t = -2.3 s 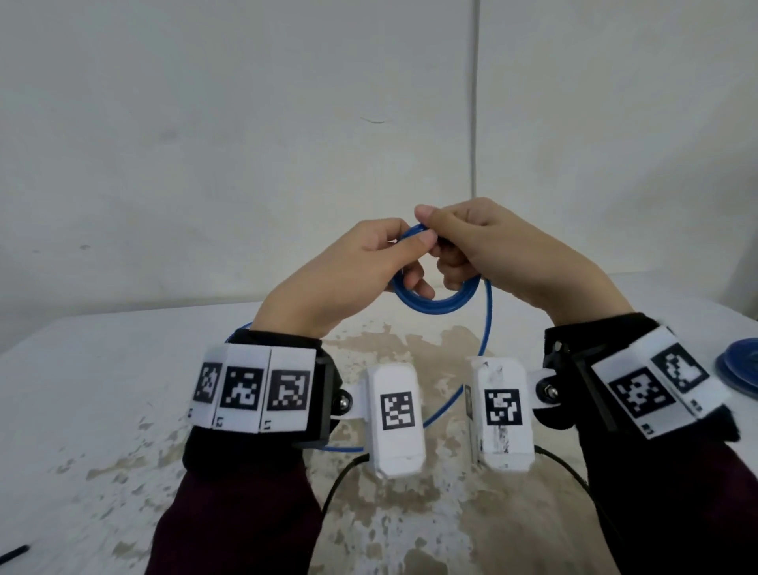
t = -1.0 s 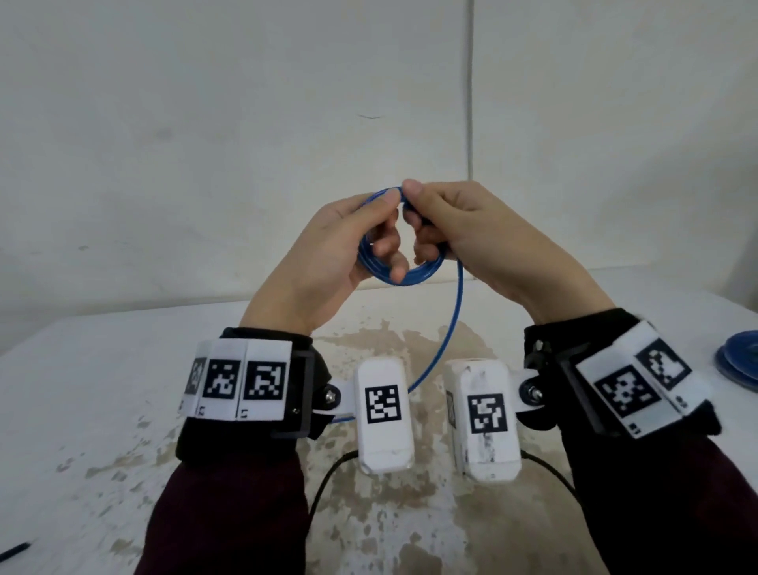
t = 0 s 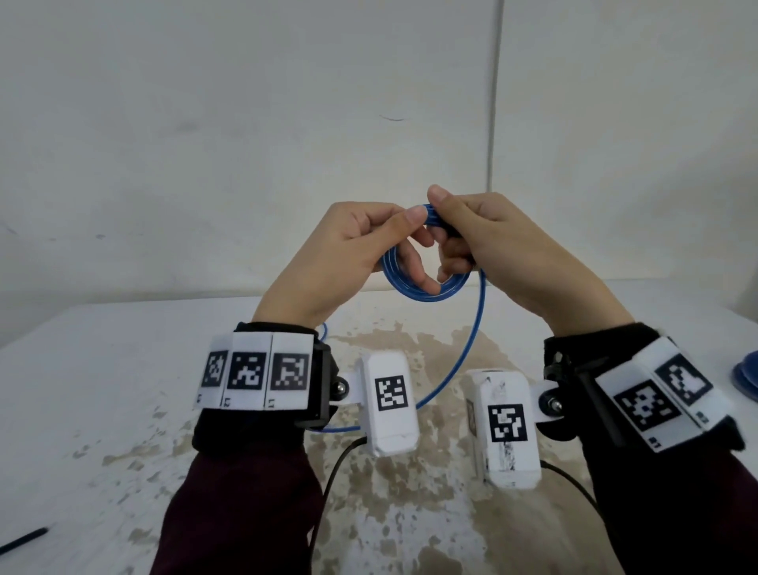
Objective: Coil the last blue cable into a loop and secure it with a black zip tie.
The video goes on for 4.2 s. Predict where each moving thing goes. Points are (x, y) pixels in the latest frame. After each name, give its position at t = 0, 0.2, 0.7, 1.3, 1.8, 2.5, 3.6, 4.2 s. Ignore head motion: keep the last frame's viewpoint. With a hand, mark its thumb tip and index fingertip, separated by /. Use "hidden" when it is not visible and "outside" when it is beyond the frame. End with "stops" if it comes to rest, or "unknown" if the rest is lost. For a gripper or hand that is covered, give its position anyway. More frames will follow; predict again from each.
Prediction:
blue cable: (426, 254) (417, 237) (406, 232) (364, 263) (356, 223) (354, 237) (352, 227) (354, 226)
left hand: (418, 210)/(427, 243) (403, 194)/(414, 228) (396, 180)/(390, 221) (356, 196)/(354, 248) (334, 161)/(332, 220) (337, 175)/(335, 223) (329, 161)/(327, 225) (327, 156)/(322, 222)
right hand: (427, 187)/(436, 240) (441, 186)/(427, 234) (437, 181)/(419, 228) (368, 187)/(371, 235) (384, 166)/(357, 219) (375, 169)/(354, 226) (380, 166)/(356, 218) (377, 167)/(356, 218)

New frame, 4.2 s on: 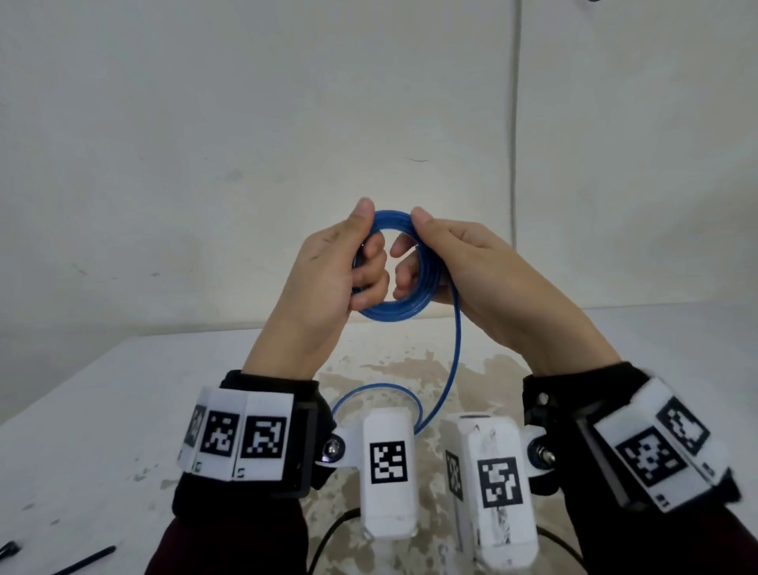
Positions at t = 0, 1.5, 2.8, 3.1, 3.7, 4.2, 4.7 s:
blue cable: (394, 266) (398, 281) (419, 240) (430, 232) (399, 303) (381, 254) (382, 248)
left hand: (370, 206)/(367, 264) (378, 212)/(381, 276) (396, 223)/(415, 240) (419, 267)/(427, 251) (388, 231)/(387, 286) (330, 194)/(354, 247) (330, 201)/(351, 245)
right hand: (413, 213)/(396, 258) (416, 217)/(406, 264) (463, 186)/(433, 233) (479, 192)/(445, 224) (406, 234)/(399, 283) (422, 208)/(378, 248) (417, 215)/(386, 241)

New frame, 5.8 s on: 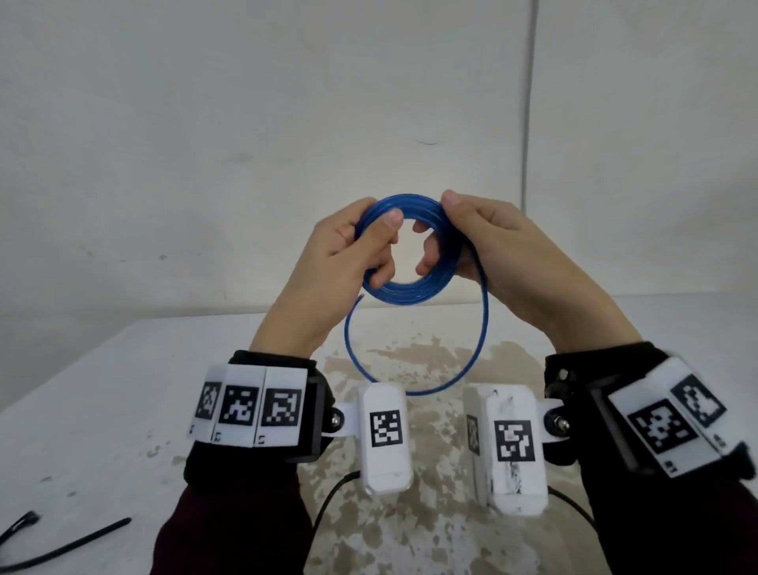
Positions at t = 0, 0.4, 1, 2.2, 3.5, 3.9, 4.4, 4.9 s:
blue cable: (407, 249) (435, 281) (433, 266) (421, 251) (424, 252) (410, 259) (392, 238) (427, 240)
left hand: (396, 215)/(394, 244) (441, 244)/(444, 224) (424, 226)/(430, 215) (403, 213)/(401, 207) (417, 226)/(432, 239) (404, 221)/(402, 232) (372, 196)/(368, 210) (403, 209)/(415, 221)
right hand: (444, 191)/(418, 233) (441, 201)/(440, 219) (446, 206)/(431, 247) (447, 197)/(425, 228) (444, 184)/(439, 234) (438, 208)/(410, 238) (441, 226)/(411, 238) (463, 191)/(443, 230)

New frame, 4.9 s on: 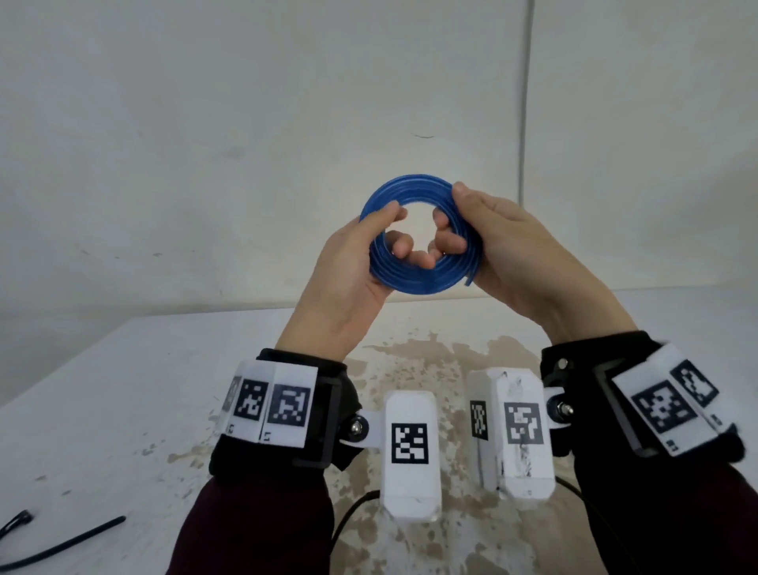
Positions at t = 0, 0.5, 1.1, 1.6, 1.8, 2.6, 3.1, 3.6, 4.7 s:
blue cable: (420, 235) (436, 307) (395, 282) (363, 253) (364, 260) (282, 344) (157, 462) (147, 455) (390, 294)
black zip tie: (39, 556) (39, 556) (39, 556) (39, 556) (39, 556) (39, 556) (39, 556) (92, 379) (388, 280)
left hand: (395, 203)/(408, 215) (446, 248)/(457, 247) (401, 222)/(407, 224) (354, 193)/(361, 192) (359, 200)/(368, 201) (270, 277)/(272, 283) (33, 492)/(2, 492) (95, 379)/(84, 382) (368, 228)/(367, 240)
right hand: (456, 184)/(436, 224) (429, 211)/(429, 271) (448, 177)/(408, 210) (414, 213)/(373, 236) (413, 223)/(370, 231) (314, 282)/(284, 335) (196, 387)/(170, 441) (173, 378)/(154, 427) (390, 233)/(409, 276)

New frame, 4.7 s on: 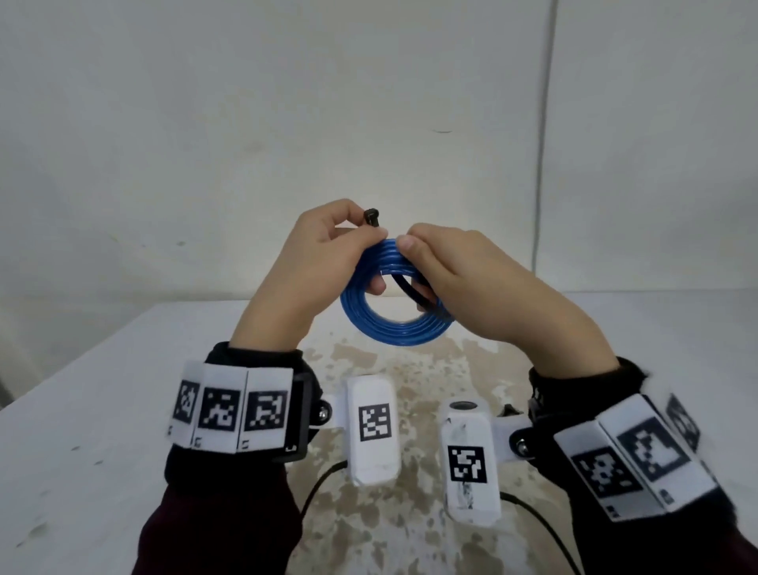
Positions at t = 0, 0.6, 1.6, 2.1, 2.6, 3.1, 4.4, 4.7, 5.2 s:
blue cable: (398, 293) (388, 305) (382, 301) (387, 295) (397, 302) (393, 306) (433, 318) (451, 322) (458, 318)
black zip tie: (397, 279) (386, 295) (374, 250) (396, 255) (406, 260) (405, 261) (448, 242) (453, 242) (444, 242)
left hand: (379, 227)/(377, 240) (391, 234)/(402, 263) (371, 233)/(387, 244) (382, 225)/(398, 214) (391, 234)/(406, 232) (392, 236)/(406, 235) (429, 236)/(448, 253) (438, 239)/(451, 259) (447, 226)/(448, 263)
right hand: (400, 234)/(416, 276) (392, 243)/(389, 288) (376, 220)/(376, 238) (393, 224)/(403, 267) (400, 226)/(402, 267) (399, 229)/(405, 270) (439, 205)/(434, 226) (439, 211)/(444, 233) (432, 208)/(436, 229)

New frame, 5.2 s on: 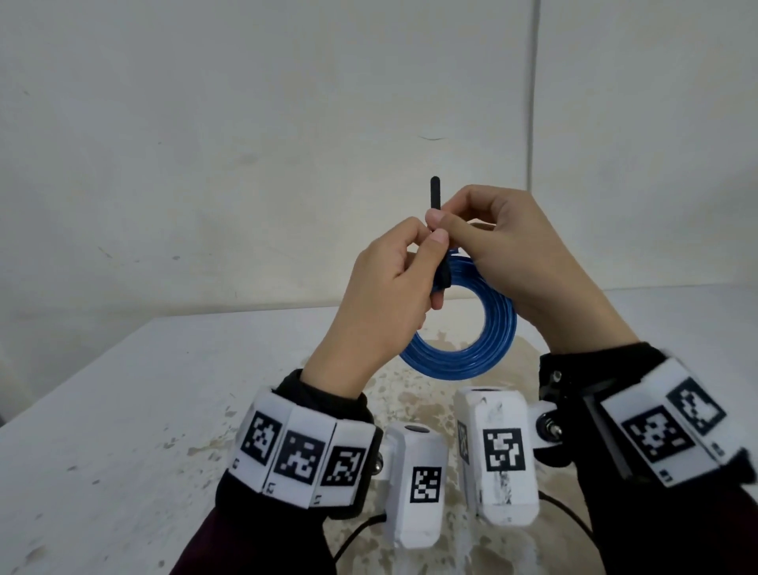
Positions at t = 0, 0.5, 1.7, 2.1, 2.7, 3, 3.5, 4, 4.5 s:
blue cable: (456, 318) (452, 304) (417, 335) (406, 348) (369, 358) (394, 339) (590, 321) outside outside
black zip tie: (439, 243) (459, 228) (442, 262) (433, 275) (408, 305) (430, 251) (573, 254) outside outside
left hand: (441, 227)/(444, 264) (432, 236)/(470, 249) (453, 267)/(455, 296) (445, 263)/(451, 308) (440, 269)/(425, 320) (428, 237)/(451, 283) (549, 248)/(582, 270) (738, 382)/outside (712, 399)/(731, 395)
right hand: (426, 210)/(431, 231) (457, 175)/(462, 194) (428, 242)/(435, 259) (432, 191)/(451, 232) (412, 206)/(438, 252) (444, 214)/(417, 219) (654, 298)/(611, 300) outside outside

